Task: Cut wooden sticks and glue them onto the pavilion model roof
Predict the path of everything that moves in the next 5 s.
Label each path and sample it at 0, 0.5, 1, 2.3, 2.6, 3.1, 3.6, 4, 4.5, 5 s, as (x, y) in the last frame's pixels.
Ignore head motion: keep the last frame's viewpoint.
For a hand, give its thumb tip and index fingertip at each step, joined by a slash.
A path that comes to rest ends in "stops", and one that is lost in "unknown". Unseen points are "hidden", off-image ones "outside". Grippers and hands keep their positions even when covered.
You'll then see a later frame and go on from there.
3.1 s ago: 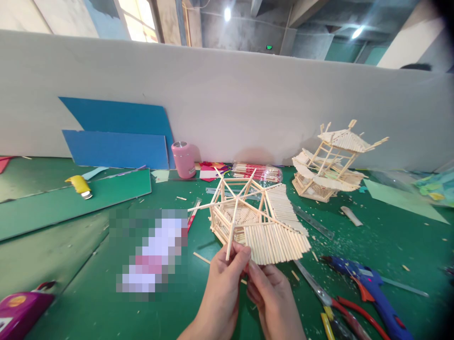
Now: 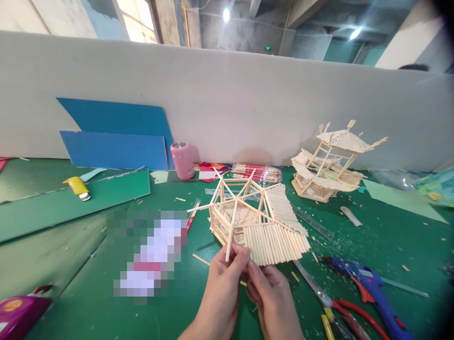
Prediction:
wooden stick: (201, 260) (201, 260) (201, 260) (201, 260) (201, 260) (201, 260) (201, 260) (223, 276) (243, 336) outside
left hand: (250, 249)/(245, 262) (250, 248)/(245, 263) (250, 249)/(246, 263) (249, 245)/(246, 257) (250, 246)/(247, 259) (250, 245)/(248, 257) (217, 288)/(224, 294) (229, 286)/(232, 290) (232, 338)/outside (271, 333)/outside
right hand: (248, 264)/(246, 282) (248, 264)/(243, 277) (249, 266)/(244, 279) (245, 264)/(240, 271) (245, 264)/(239, 263) (245, 263)/(239, 259) (272, 308)/(266, 304) (268, 335)/(261, 336) outside outside

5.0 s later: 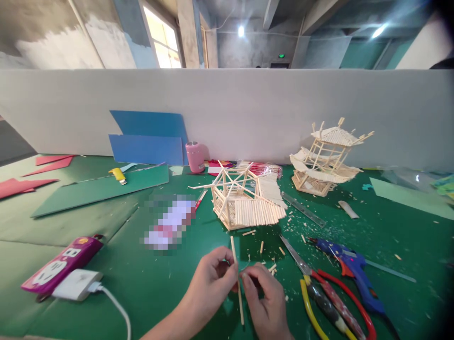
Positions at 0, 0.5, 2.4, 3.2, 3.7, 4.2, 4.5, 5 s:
wooden stick: (237, 280) (237, 280) (229, 222) (231, 224) (233, 229) stops
left hand: (244, 265)/(238, 273) (241, 271)/(242, 282) (234, 212)/(230, 227) (235, 212)/(230, 226) (234, 216)/(229, 231) (236, 223)/(234, 231) (237, 222)/(235, 230) (236, 225)/(233, 236)

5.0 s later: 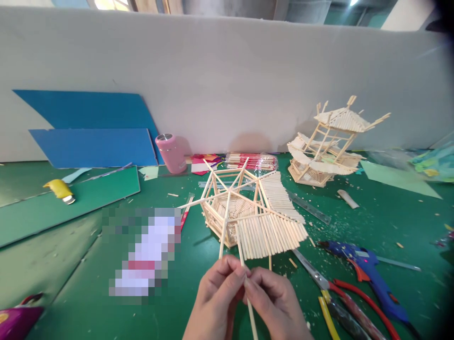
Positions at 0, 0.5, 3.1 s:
wooden stick: (246, 283) (280, 317) (249, 268)
left hand: (247, 268)/(244, 283) (276, 334)/outside (249, 277)/(247, 293)
right hand: (247, 281)/(253, 309) (371, 313)/(366, 298) unknown

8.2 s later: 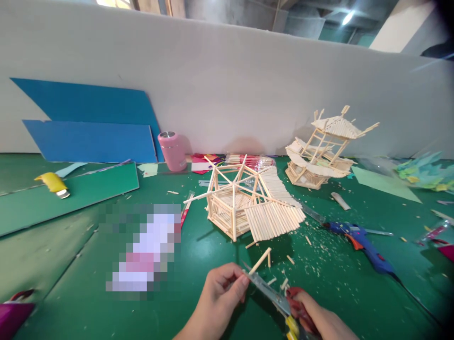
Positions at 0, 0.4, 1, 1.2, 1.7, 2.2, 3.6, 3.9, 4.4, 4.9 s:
wooden stick: (258, 263) (260, 264) (257, 286) (255, 262) (265, 285) (251, 278) (262, 285) (256, 279) (269, 282) (271, 283)
red and yellow handled scissors: hidden hidden (313, 306) (329, 271) (321, 269) stops
left hand: (253, 275)/(247, 295) (254, 275)/(249, 293) (249, 299)/(252, 315) (249, 272)/(252, 289) (255, 292)/(259, 295) (244, 283)/(247, 296) (254, 292)/(254, 305) (247, 282)/(247, 298) (250, 277)/(253, 293) (238, 264)/(242, 262)

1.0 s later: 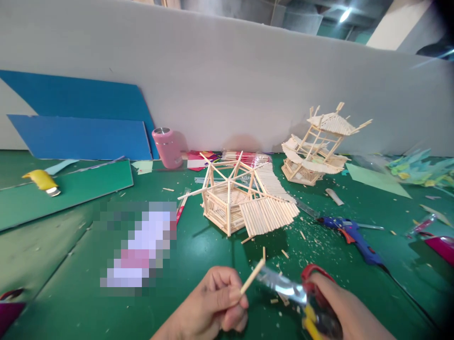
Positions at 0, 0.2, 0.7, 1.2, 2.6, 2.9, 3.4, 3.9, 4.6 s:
wooden stick: (250, 280) (249, 257) (259, 280) (245, 273) (256, 280) (250, 273) (262, 276) (264, 277) (254, 282)
red and yellow handled scissors: (305, 298) (321, 265) (314, 262) stops
left hand: (242, 292)/(245, 308) (243, 267)/(246, 283) (249, 287)/(253, 289) (239, 278)/(241, 291) (248, 286)/(248, 299) (242, 277)/(242, 293) (245, 272)/(247, 288) (233, 260)/(237, 258) (258, 266)/(263, 278)
right hand: (309, 316)/(300, 290) (321, 282)/(323, 261) (272, 288)/(259, 270) (252, 275)/(248, 281) (262, 281)/(268, 297) (257, 276)/(257, 289) (264, 272)/(264, 293) (260, 263)/(258, 280) (303, 271)/(298, 263)

